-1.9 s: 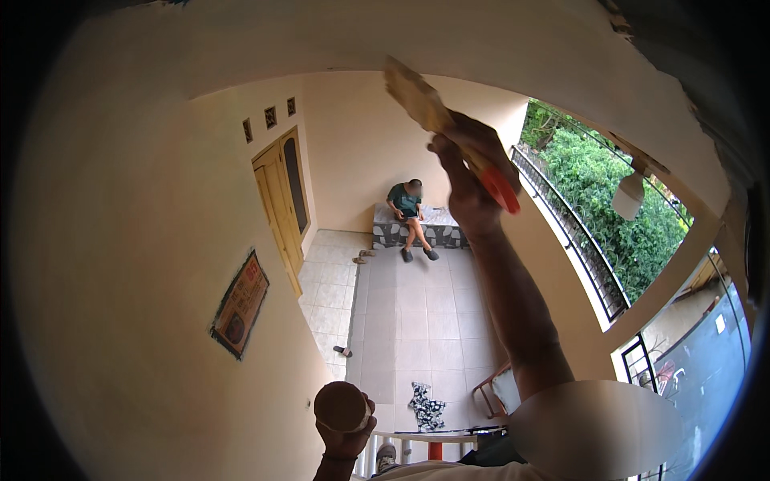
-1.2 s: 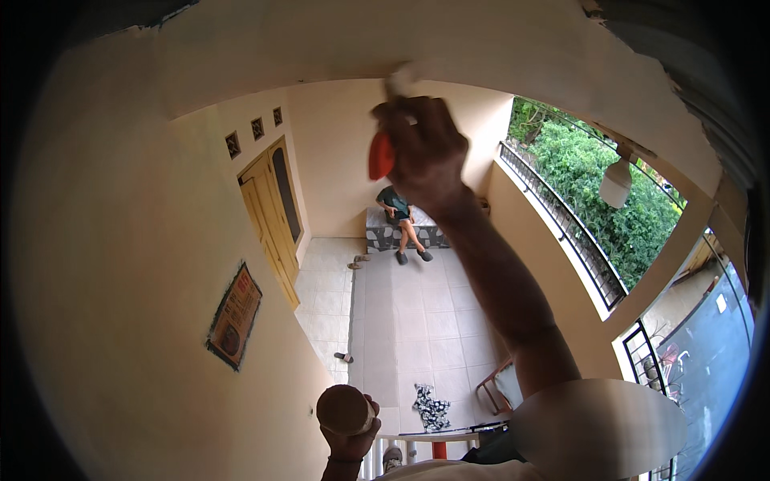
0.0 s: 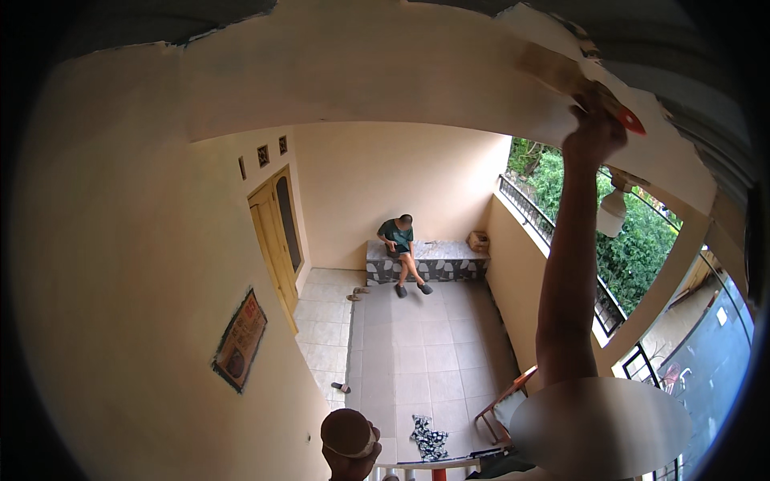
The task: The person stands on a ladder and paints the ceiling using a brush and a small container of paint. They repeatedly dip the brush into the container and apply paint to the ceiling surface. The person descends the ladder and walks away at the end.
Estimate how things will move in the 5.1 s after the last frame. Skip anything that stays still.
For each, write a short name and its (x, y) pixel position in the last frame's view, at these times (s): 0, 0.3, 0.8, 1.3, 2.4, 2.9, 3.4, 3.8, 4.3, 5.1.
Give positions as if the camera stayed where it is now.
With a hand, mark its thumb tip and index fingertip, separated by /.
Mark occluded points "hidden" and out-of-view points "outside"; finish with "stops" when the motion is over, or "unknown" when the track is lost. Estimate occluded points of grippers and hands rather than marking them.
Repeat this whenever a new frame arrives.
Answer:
paintbrush with red-tipped wooden handle: (582, 88) (526, 56) (612, 132) (560, 157) (631, 165) (597, 209) (619, 188) (603, 193) (632, 180) (617, 145)
small plastic paint cup: (349, 434) (352, 431) (359, 430) (379, 420) (371, 425) (375, 423) (374, 425) (374, 425) (362, 427) (383, 417)
left hand: (345, 437)/(355, 420) (346, 433)/(359, 419) (372, 435)/(375, 417) (395, 426)/(396, 406) (358, 418)/(379, 412) (362, 417)/(384, 410) (362, 419)/(384, 411) (361, 419)/(385, 410) (346, 422)/(372, 416) (369, 412)/(393, 406)
right hand: (592, 92)/(595, 82) (524, 63)/(528, 48) (616, 131)/(619, 126) (557, 156)/(561, 152) (619, 164)/(628, 164) (589, 213)/(597, 216) (627, 202)/(621, 193) (614, 204)/(609, 197) (623, 176)/(631, 175) (610, 146)/(615, 142)

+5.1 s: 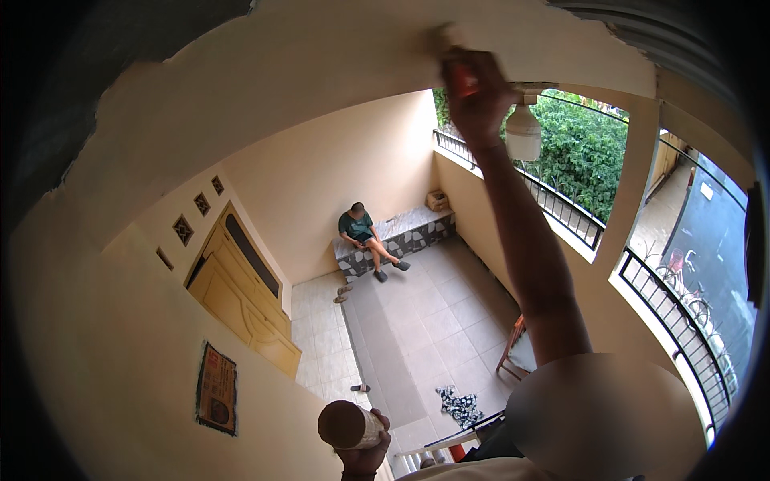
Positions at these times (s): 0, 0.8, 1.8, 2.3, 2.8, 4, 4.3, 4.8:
paintbrush with red-tipped wooden handle: (455, 60) (439, 22) (433, 13) (541, 38) (543, 70) (492, 100) (627, 173) (585, 421)
small plastic paint cup: (348, 426) (350, 432) (347, 430) (348, 430) (352, 431) (356, 425) (364, 423) (420, 398)
left hand: (333, 425)/(353, 413) (366, 434)/(368, 412) (363, 432)/(367, 411) (334, 429)/(354, 417) (337, 428)/(355, 417) (345, 420)/(364, 409) (355, 419)/(375, 407) (417, 389)/(437, 381)
right hand: (448, 67)/(450, 59) (436, 29)/(435, 19) (430, 18)/(430, 9) (526, 35)/(531, 28) (540, 72)/(542, 65) (494, 105)/(499, 99) (628, 181)/(632, 175) (580, 419)/(580, 419)

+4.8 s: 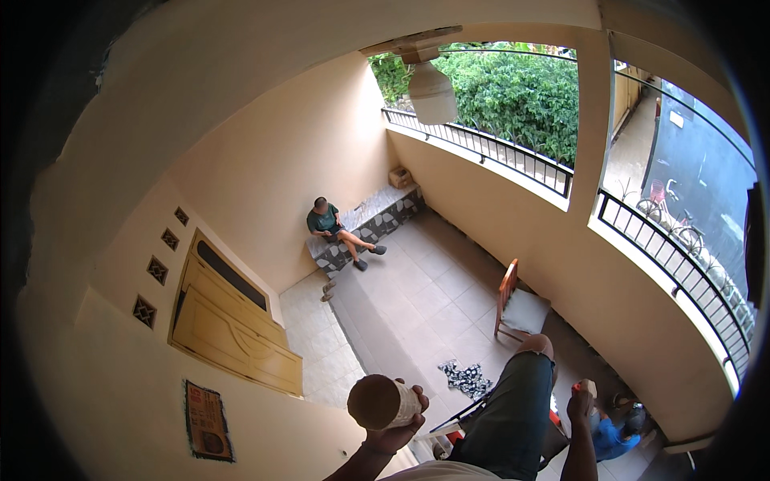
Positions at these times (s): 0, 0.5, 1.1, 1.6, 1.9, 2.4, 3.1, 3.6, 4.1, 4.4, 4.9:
paintbrush with red-tipped wooden handle: (585, 390) (552, 405) (550, 405) (551, 404) (540, 394) (514, 371) (449, 312) (291, 373) (265, 405) (269, 413) (273, 416)
small plastic paint cup: (381, 403) (422, 380) (443, 366) (435, 360) (422, 372) (408, 386) (335, 417) (306, 426) (315, 425) stops
left hand: (377, 393)/(397, 383) (417, 364)/(444, 356) (439, 351)/(468, 345) (428, 351)/(456, 342) (408, 364)/(441, 354) (384, 388)/(408, 374) (311, 424)/(324, 407) (286, 435)/(293, 417) (293, 428)/(299, 412) (291, 430)/(296, 415) (290, 433)/(296, 417)
right hand: (578, 388)/(579, 387) (554, 416)/(560, 414) (547, 415)/(548, 416) (550, 408)/(553, 408) (554, 403)/(558, 402) (592, 395)/(598, 391) (474, 301)/(456, 304) (289, 368)/(284, 351) (268, 414)/(259, 402) (270, 422)/(264, 411) (276, 423)/(268, 412)

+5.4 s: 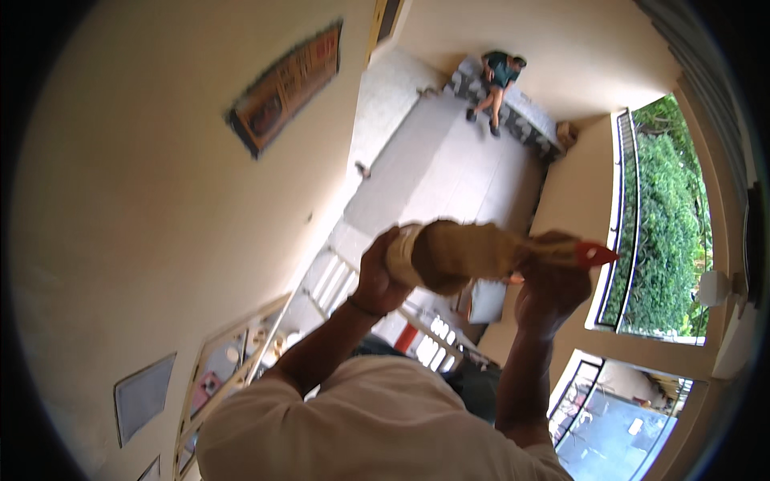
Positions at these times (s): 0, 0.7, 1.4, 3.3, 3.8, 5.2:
paintbrush with red-tipped wooden handle: (520, 250) (492, 258) (489, 255) hidden hidden hidden
small plastic paint cup: (426, 256) (426, 246) (423, 246) (380, 239) (362, 235) (367, 239)
left hand: (395, 228)/(425, 225) (409, 237)/(433, 226) (394, 225)/(426, 222) (361, 237)/(375, 216) (338, 231)/(361, 212) (330, 225)/(359, 214)
right hand: (520, 254)/(539, 245) (465, 259)/(487, 254) (467, 252)/(493, 250) unknown

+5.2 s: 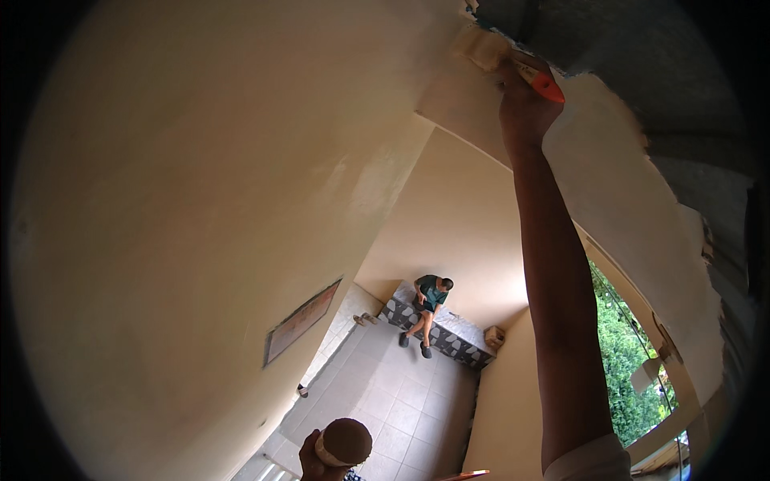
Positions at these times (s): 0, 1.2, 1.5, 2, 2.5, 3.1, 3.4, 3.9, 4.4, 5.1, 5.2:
paintbrush with red-tipped wooden handle: (515, 64) (500, 99) (457, 133) (437, 146) (506, 105) (500, 91) (539, 103) (587, 140) (501, 99) (564, 121) (549, 120)
small plastic paint cup: (344, 444) (343, 446) (349, 447) (347, 449) (345, 451) (353, 450) (354, 449) (355, 451) stops
left hand: (313, 432)/(337, 425) (309, 432)/(335, 426) (315, 433)/(342, 428) (314, 435)/(341, 430) (313, 436)/(338, 431) (320, 434)/(347, 430) (325, 432)/(349, 429) (326, 434)/(351, 431) stops
right hand: (504, 60)/(512, 57) (502, 94)/(492, 83) (471, 149)/(454, 136) (448, 164)/(438, 157) (510, 112)/(497, 102) (508, 94)/(494, 83) (537, 104)/(532, 95) (582, 140)/(577, 130) (509, 102)/(504, 95) (564, 125)/(561, 115) (550, 129)/(547, 119)

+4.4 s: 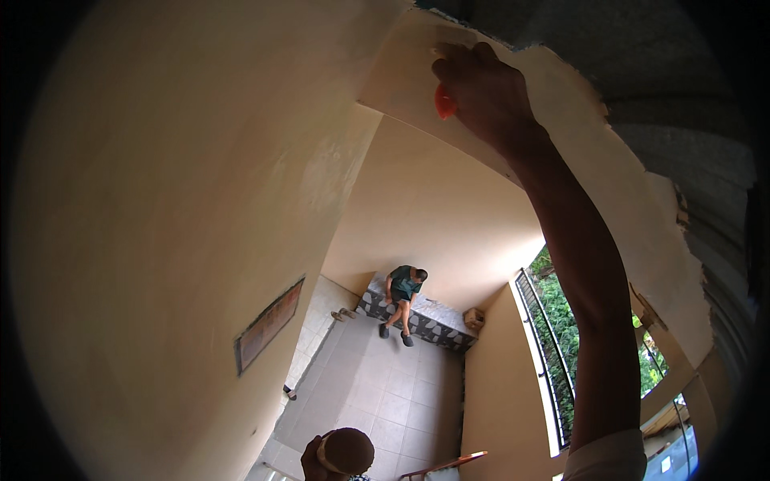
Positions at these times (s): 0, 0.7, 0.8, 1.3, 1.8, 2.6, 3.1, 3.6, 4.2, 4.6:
paintbrush with red-tipped wooden handle: (446, 79) (515, 96) (499, 96) (537, 119) (559, 115) (556, 114) (529, 102) (517, 80) (571, 160) (415, 99)
small plastic paint cup: (345, 452) (347, 453) (346, 454) (341, 451) (345, 452) (345, 455) (338, 457) (324, 453) (342, 456) (331, 456)
left hand: (314, 438)/(339, 432) (315, 439)/(339, 433) (314, 439)/(339, 434) (309, 437)/(333, 432) (313, 438)/(337, 433) (313, 439)/(338, 433) (307, 442)/(332, 436) (296, 440)/(320, 433) (309, 440)/(333, 436) (304, 441)/(326, 434)
right hand: (455, 81)/(449, 75) (516, 100)/(512, 90) (500, 105)/(496, 95) (543, 123)/(533, 105) (552, 118)/(547, 102) (555, 111)/(568, 106) (532, 102)/(535, 103) (507, 75)/(515, 69) (568, 158)/(570, 154) (410, 105)/(416, 102)

